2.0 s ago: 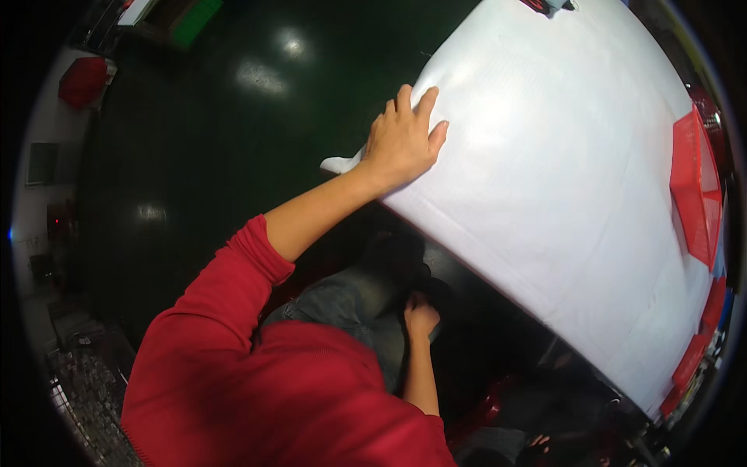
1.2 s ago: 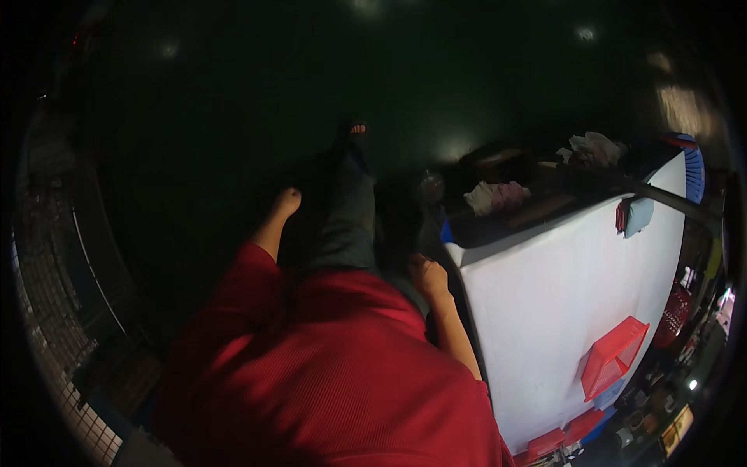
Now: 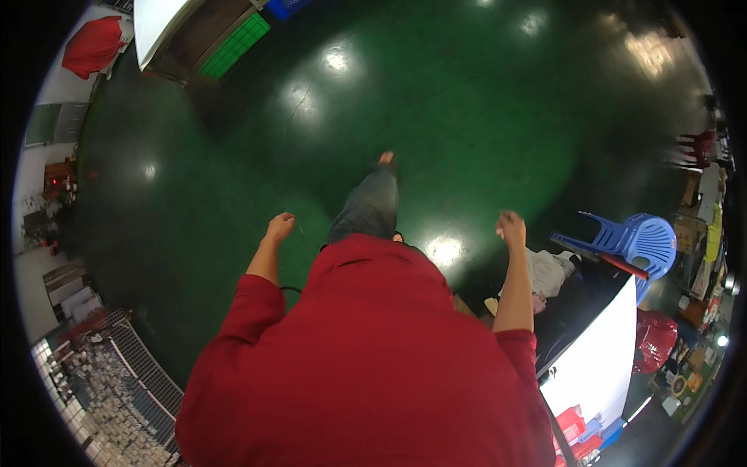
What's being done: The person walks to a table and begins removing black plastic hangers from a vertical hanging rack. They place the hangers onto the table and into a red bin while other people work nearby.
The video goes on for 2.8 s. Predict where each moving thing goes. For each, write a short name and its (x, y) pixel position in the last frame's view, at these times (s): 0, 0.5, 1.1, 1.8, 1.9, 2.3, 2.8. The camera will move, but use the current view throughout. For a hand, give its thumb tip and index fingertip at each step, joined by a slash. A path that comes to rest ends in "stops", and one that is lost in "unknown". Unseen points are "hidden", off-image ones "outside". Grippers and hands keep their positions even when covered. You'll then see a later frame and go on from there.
left hand: (291, 219)/(292, 217) outside outside unknown
right hand: (501, 214)/(499, 213) (543, 140)/(540, 143) outside outside outside outside outside

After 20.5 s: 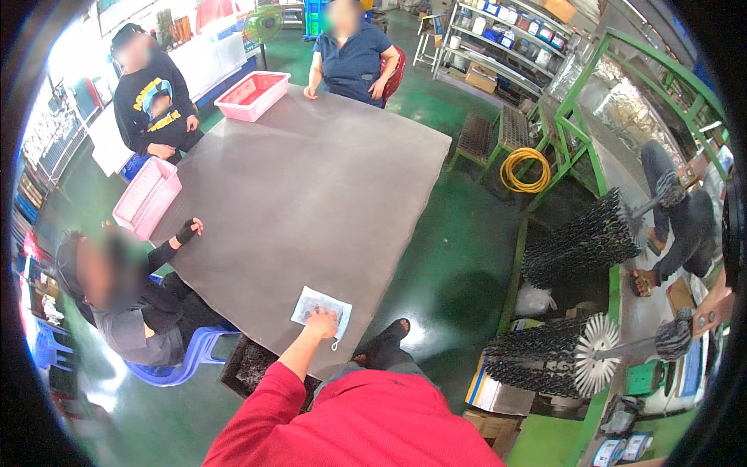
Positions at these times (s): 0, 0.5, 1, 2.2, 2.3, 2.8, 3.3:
cylindrical rack of black plastic hangers: (558, 356) (558, 356) (558, 356) (542, 379) (540, 384) (537, 397) (505, 406)
left hand: (336, 331)/(332, 316) (337, 335)/(334, 318) (338, 348)/(336, 322) (339, 351)/(333, 339) (337, 359)/(331, 347) (332, 371)/(327, 362) (336, 356)/(334, 350)

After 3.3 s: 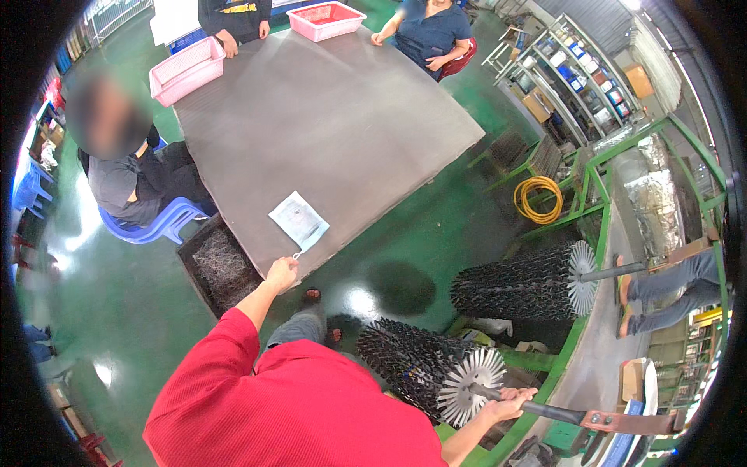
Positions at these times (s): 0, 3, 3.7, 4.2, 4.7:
cylindrical rack of black plastic hangers: (432, 371) (284, 61) (261, 68) (271, 83) (250, 79)
left hand: (294, 269)/(295, 264) (258, 272)/(247, 275) (286, 8)/outside outside outside

